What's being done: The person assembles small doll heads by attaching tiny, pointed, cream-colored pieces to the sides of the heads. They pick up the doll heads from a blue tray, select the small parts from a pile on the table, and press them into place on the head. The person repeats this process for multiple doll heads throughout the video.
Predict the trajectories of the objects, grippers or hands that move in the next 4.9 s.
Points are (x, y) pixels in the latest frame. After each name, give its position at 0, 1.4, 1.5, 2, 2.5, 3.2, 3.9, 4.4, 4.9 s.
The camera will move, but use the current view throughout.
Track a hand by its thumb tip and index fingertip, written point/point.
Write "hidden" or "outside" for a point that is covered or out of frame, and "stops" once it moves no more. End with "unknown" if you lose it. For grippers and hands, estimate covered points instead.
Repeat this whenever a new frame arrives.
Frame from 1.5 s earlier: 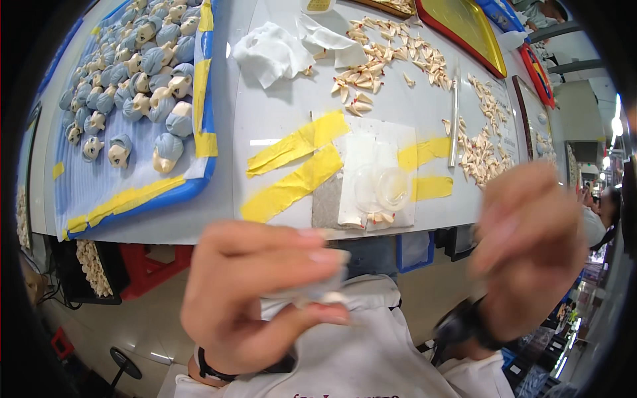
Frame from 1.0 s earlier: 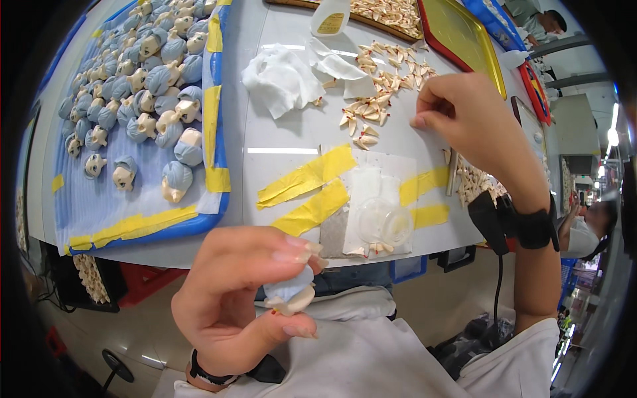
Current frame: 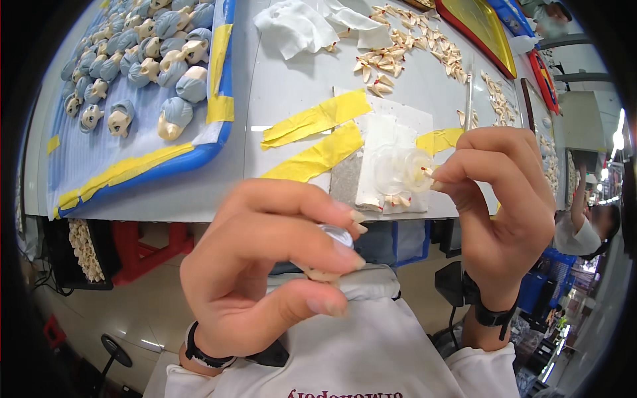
blue-haired doll head: (326, 254) (509, 214) (560, 183) hidden hidden hidden hidden hidden hidden
blue-haired doll head: (91, 118) (91, 118) (93, 117) (102, 113) (100, 104) (338, 230) (308, 212) (367, 258) (390, 292)
pointed cream doll ear: hidden hidden hidden hidden hidden (509, 171) (417, 176) (427, 283) (404, 294)
left hand: (350, 314)/(322, 249) (357, 272)/(318, 188) (169, 153)/(141, 88) (97, 122)/(95, 109) (93, 132)/(88, 88) (337, 274)/(310, 184) (342, 252)/(310, 173) (381, 303)/(363, 213) (379, 300)/(390, 253)
right hand: (458, 179)/(461, 173) (507, 225)/(515, 179) (553, 185)/(553, 167) (523, 164)/(523, 152) (517, 156)/(517, 149) (521, 176)/(524, 160) (448, 168)/(450, 153) (435, 275)/(463, 257) (405, 282)/(427, 282)

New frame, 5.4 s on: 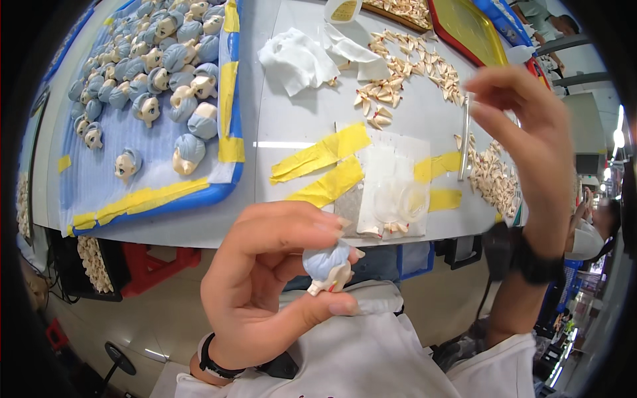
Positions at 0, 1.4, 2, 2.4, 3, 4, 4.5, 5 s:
blue-haired doll head: (327, 265) (341, 297) (349, 291) (376, 293) (381, 301) (551, 189) hidden hidden
blue-haired doll head: (146, 107) (146, 107) (146, 107) (146, 107) (146, 107) (146, 107) (166, 113) (100, 171)
pointed cream doll ear: (338, 274) (309, 287) hidden hidden hidden hidden hidden hidden
pointed cream doll ear: hidden (482, 216) (422, 204) (426, 214) (384, 290) hidden hidden hidden
left hand: (356, 308)/(323, 229) (364, 320)/(333, 255) (365, 338)/(330, 246) (373, 337)/(340, 239) (380, 360)/(349, 262) (115, 164)/(108, 129) (162, 142)/(170, 101) (92, 171)/(89, 142)
right hand: (479, 114)/(477, 90) (484, 222)/(493, 213) (449, 206)/(457, 203) (450, 221)/(456, 215) (397, 279)/(395, 284) (544, 193)/(545, 178) (516, 182)/(517, 176) (530, 178)/(529, 171)

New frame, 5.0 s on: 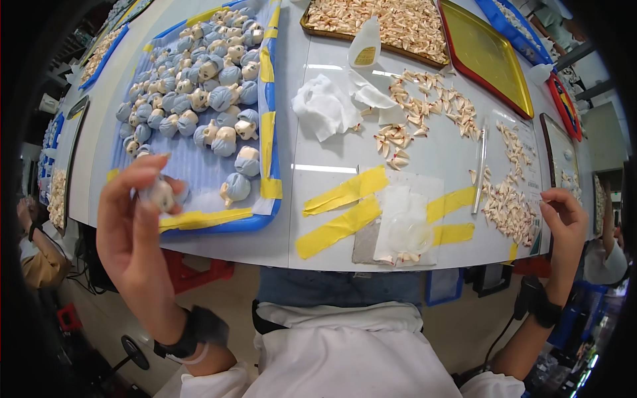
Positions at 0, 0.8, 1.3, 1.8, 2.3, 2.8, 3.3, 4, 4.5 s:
blue-haired doll head: (159, 195) (345, 283) (350, 285) (376, 308) (366, 302) (353, 281) (332, 287) (360, 303) (364, 303)
pointed cream doll ear: hidden (425, 241) (415, 237) (391, 318) (381, 308) (359, 292) (316, 290) (336, 297) (350, 301)
pointed cream doll ear: hidden hidden hidden hidden hidden (421, 135) (475, 161) (432, 228) (433, 236)
left hand: (154, 196)/(149, 171) (360, 319)/(343, 255) (372, 340)/(353, 263) (387, 333)/(380, 288) (380, 330)/(359, 275) (368, 316)/(350, 257) (364, 327)/(329, 248) (371, 350)/(364, 318) (376, 349)/(371, 290)
right hand: (547, 205)/(546, 198) (455, 240)/(449, 229) (444, 233)/(439, 223) (399, 309)/(413, 310) (448, 263)/(455, 261) (435, 131)/(431, 120) (494, 167)/(487, 152) (449, 232)/(455, 223) (448, 238)/(451, 234)

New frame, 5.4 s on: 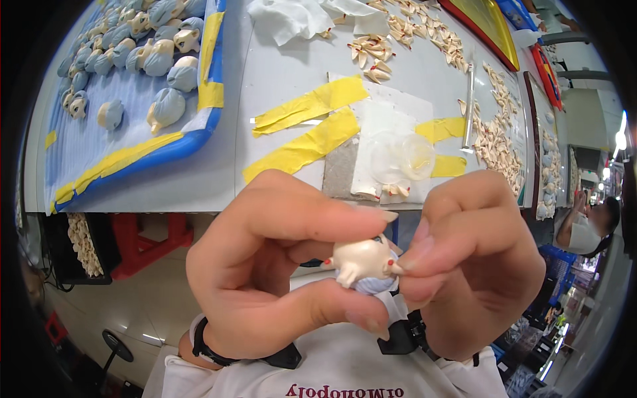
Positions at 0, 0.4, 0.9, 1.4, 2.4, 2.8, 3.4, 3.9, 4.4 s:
blue-haired doll head: (365, 264) (359, 262) (445, 242) (551, 185) hidden hidden hidden hidden hidden
blue-haired doll head: (166, 109) (166, 109) (166, 109) (166, 109) (256, 228) (326, 233) (317, 215) (320, 226) (317, 231)
pointed cream doll ear: hidden hidden hidden hidden hidden (515, 130) (506, 132) (479, 143) (433, 164)
left hand: (375, 311)/(346, 219) (375, 323)/(336, 224) (386, 305)/(328, 162) (138, 117)/(161, 76) (262, 289)/(223, 207) (360, 283)/(320, 203) (338, 262)/(307, 190) (327, 271)/(312, 206) (328, 273)/(312, 208)
right hand: (401, 282)/(426, 261) (376, 280)/(403, 262) (449, 245)/(478, 175) (550, 187)/(553, 171) (556, 160)/(550, 150) (524, 151)/(520, 142) (521, 135)/(519, 120) (498, 143)/(504, 129) (451, 169)/(455, 148)

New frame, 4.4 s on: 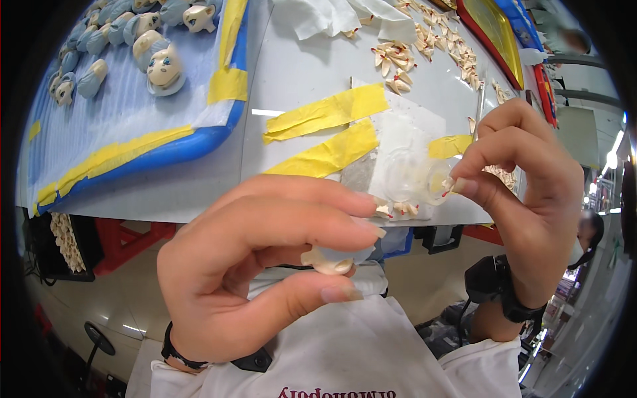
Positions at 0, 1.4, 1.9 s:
blue-haired doll head: (336, 254) (382, 293) (381, 294)
pointed cream doll ear: (449, 185) (409, 307) (408, 311)
left hand: (346, 297)/(334, 230) (378, 322)/(385, 266) (379, 330)/(388, 269)
right hand: (465, 191)/(473, 173) (413, 275)/(448, 292) (413, 279)/(447, 293)

